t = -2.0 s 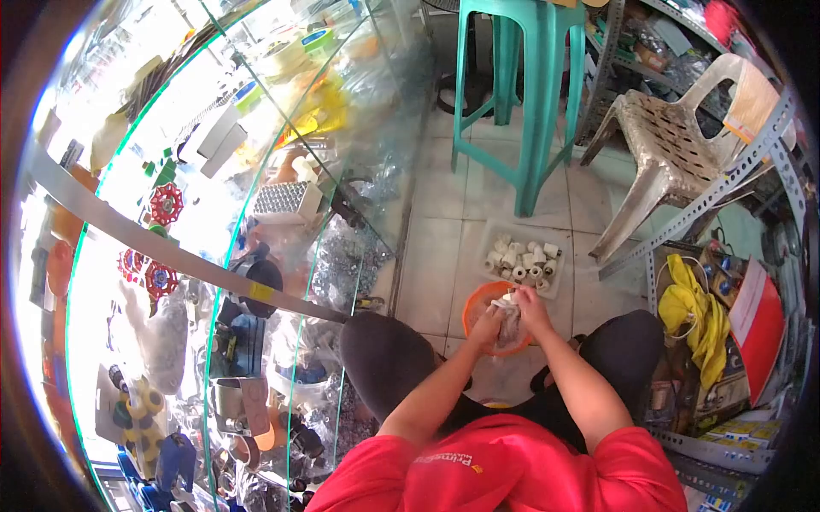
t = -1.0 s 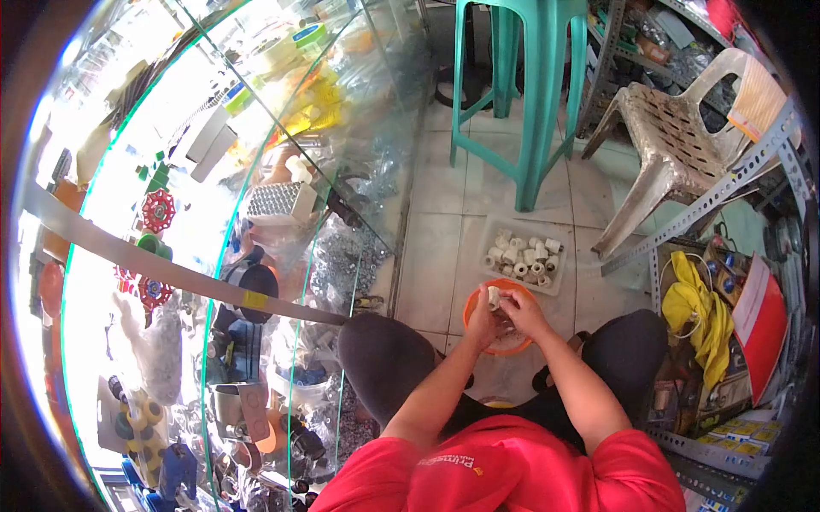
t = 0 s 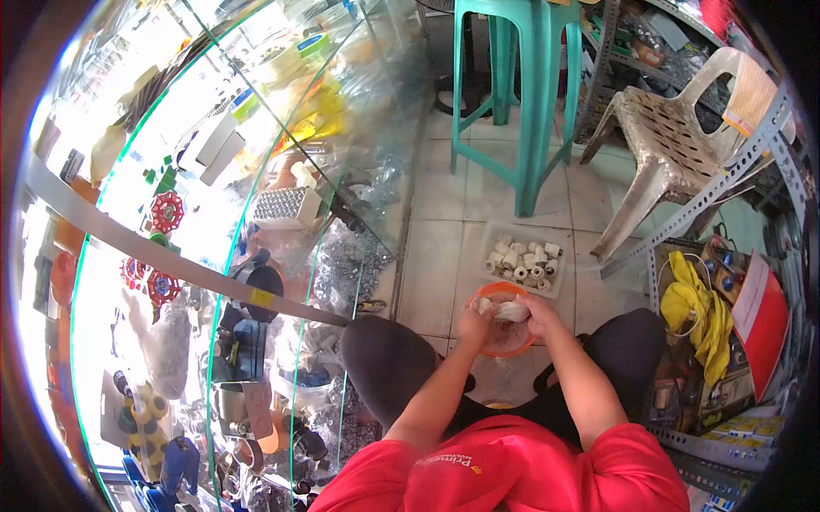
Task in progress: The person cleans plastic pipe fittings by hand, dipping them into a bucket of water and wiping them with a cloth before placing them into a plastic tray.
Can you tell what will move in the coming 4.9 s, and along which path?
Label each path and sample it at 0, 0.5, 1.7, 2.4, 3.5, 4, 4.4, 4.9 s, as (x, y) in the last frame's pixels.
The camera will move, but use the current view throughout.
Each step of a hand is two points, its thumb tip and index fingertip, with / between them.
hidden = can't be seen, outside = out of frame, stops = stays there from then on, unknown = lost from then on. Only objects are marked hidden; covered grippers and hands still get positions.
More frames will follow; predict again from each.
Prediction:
white wiping cloth: (511, 311) (514, 300) (507, 309) (497, 304) (507, 296) (506, 297) (517, 288) (506, 298)
white plastic pipe fitting: (483, 306) (487, 290) (499, 310) (491, 306) hidden hidden (507, 300) (500, 292)
left hand: (493, 313)/(474, 296) (478, 286)/(486, 289) (507, 311)/(503, 307) (492, 304)/(495, 300) (505, 307)/(512, 301) (501, 309)/(503, 300) (504, 301)/(508, 295) (506, 307)/(510, 299)
right hand: (517, 297)/(515, 293) (525, 287)/(525, 283) (510, 301)/(505, 301) (499, 310)/(497, 301) (513, 293)/(510, 290) (508, 300)/(505, 295) (522, 284)/(515, 288) (511, 295)/(510, 288)

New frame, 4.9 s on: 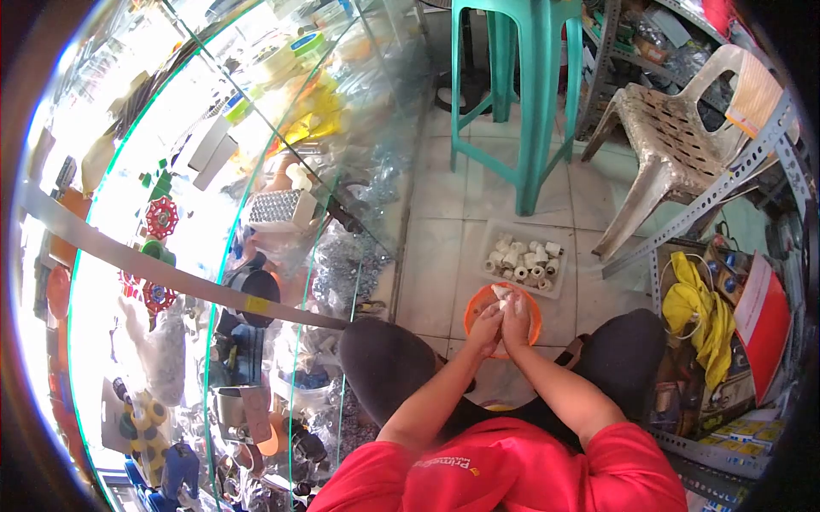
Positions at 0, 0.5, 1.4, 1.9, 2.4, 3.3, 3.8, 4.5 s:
left hand: (506, 309)/(510, 300) (493, 299)/(509, 300) (487, 293)/(499, 298) (471, 288)/(491, 291) (484, 298)/(484, 297) (500, 308)/(494, 290) (501, 311)/(497, 296) (491, 297)/(497, 290)
right hand: (511, 297)/(510, 289) (532, 290)/(527, 290) (515, 296)/(508, 294) (511, 296)/(509, 285) (495, 306)/(497, 296) (503, 298)/(501, 289) (503, 298)/(504, 292) (499, 305)/(499, 290)

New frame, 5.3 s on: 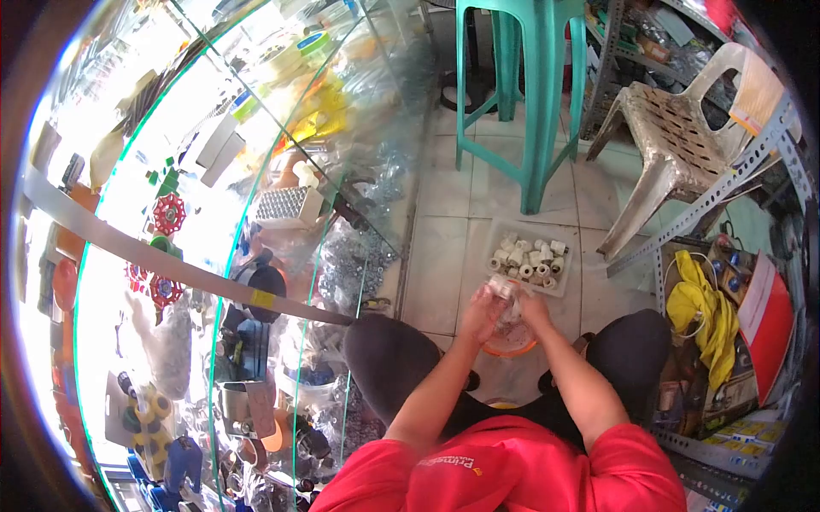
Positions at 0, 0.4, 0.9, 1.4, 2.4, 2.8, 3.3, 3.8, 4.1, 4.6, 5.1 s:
white wiping cloth: (509, 300) (514, 299) (517, 304) (507, 305) (504, 305) (507, 309) (508, 311) (508, 305) (507, 300) (511, 305) (509, 329)
white plastic pipe fitting: (497, 287) (487, 289) (482, 299) (485, 300) (485, 299) (499, 296) (500, 304) (493, 301) (498, 300) (490, 283) (493, 268)
left hand: (489, 290)/(495, 283) (473, 285)/(488, 286) (468, 290)/(478, 293) (471, 291)/(489, 297) (472, 289)/(487, 299) (488, 290)/(493, 292) (487, 292)/(495, 296) (488, 296)/(484, 289) (492, 297)/(488, 290) (490, 289)/(491, 278) (484, 267)/(494, 269)
right hand: (516, 291)/(518, 293) (510, 295)/(516, 287) (515, 306)/(519, 304) (513, 287)/(517, 278) (507, 303)/(505, 299) (504, 306)/(500, 303) (503, 308)/(508, 303) (501, 312)/(503, 303) (506, 309)/(506, 302) (519, 290)/(517, 288) (505, 338)/(508, 333)

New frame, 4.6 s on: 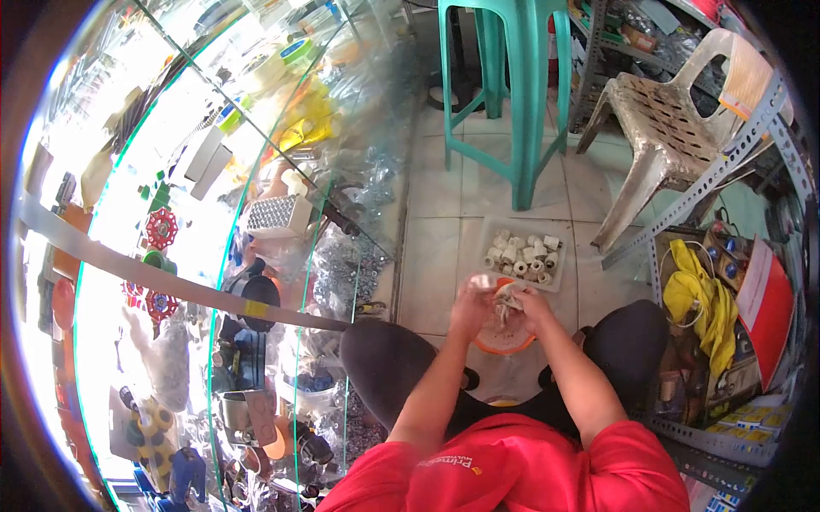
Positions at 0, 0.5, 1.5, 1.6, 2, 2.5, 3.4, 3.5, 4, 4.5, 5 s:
white wiping cloth: (506, 303) (506, 327) (515, 288) (513, 291) (514, 298) (518, 296) (514, 302) (509, 303) stops
white plastic pipe fitting: (483, 282) (486, 266) (488, 260) (488, 260) (488, 260) (488, 260) hidden hidden hidden hidden hidden
left hand: (483, 288)/(484, 276) (478, 266)/(487, 267) (509, 320)/(506, 305) (509, 323)/(504, 308) (501, 301)/(502, 289) (500, 316)/(497, 306) (487, 294)/(498, 300) (481, 288)/(498, 296) (491, 294)/(497, 290) (495, 306)/(493, 302) (499, 305)/(494, 299)
right hand: (513, 288)/(511, 285) (501, 336)/(505, 331) (523, 286)/(527, 286) (519, 290)/(524, 290) (516, 294)/(521, 297) (516, 301)/(523, 300) (518, 290)/(512, 286) (512, 292)/(506, 286) (517, 297)/(514, 285) (504, 304)/(507, 300) (505, 298)/(508, 296)

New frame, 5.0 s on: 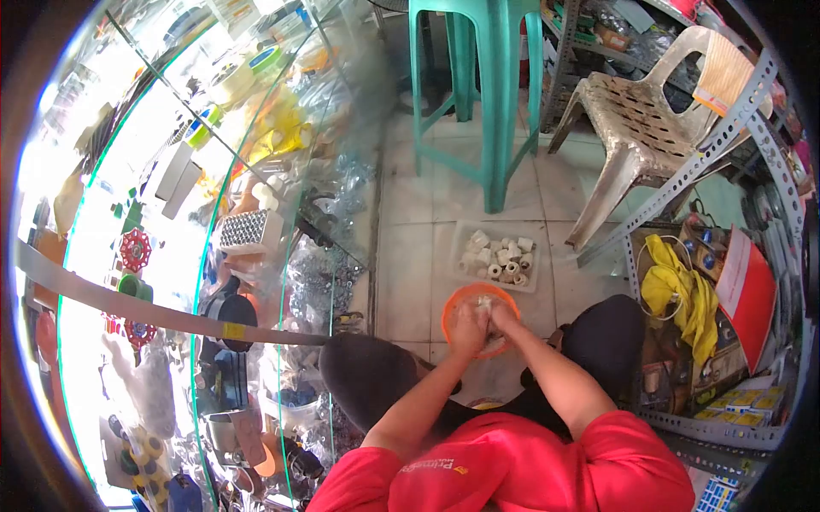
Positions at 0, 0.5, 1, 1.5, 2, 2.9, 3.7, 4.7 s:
left hand: (476, 310)/(470, 304) (471, 306)/(475, 307) (470, 302)/(472, 308) (459, 296)/(469, 301) (462, 298)/(469, 313) (467, 296)/(472, 303) (481, 303)/(474, 305) (462, 292)/(474, 302)
right hand: (482, 302)/(485, 299) (482, 305)/(482, 302) (482, 305)/(483, 300) (493, 289)/(483, 290) (475, 310)/(475, 304) (482, 300)/(485, 303) (488, 292)/(483, 299) (480, 300)/(481, 294)

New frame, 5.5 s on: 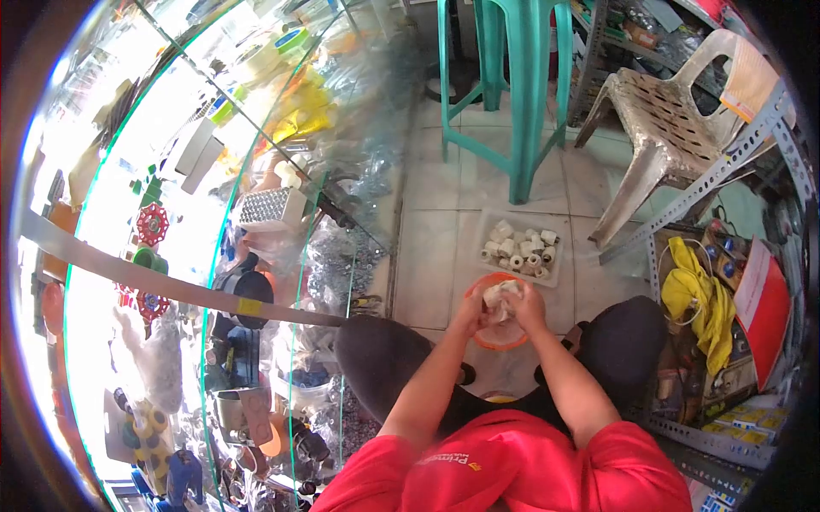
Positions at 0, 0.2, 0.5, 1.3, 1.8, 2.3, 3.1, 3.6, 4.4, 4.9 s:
white wiping cloth: (502, 298) (520, 298) (518, 305) (523, 285) (510, 295) (510, 289) (501, 288) (490, 289) (504, 294) (507, 285)
white plastic pipe fitting: (489, 298) (492, 298) (483, 309) (497, 281) (500, 297) (498, 294) (492, 296) (481, 286) (495, 290) (485, 278)
left hand: (481, 288)/(493, 298) (493, 295)/(492, 297) (492, 310)/(484, 310) (491, 283)/(498, 277) (494, 298)/(503, 295) (496, 298)/(502, 293) (491, 289)/(501, 283) (485, 284)/(491, 277) (500, 297)/(501, 283) (468, 280)/(484, 278)
right hand: (505, 294)/(515, 289) (516, 291)/(523, 292) (516, 297)/(521, 297) (535, 277)/(527, 282) (516, 289)/(518, 283) (515, 290)/(512, 286) (507, 289)/(501, 287) (495, 302)/(491, 293) (510, 279)/(499, 281) (518, 281)/(508, 279)

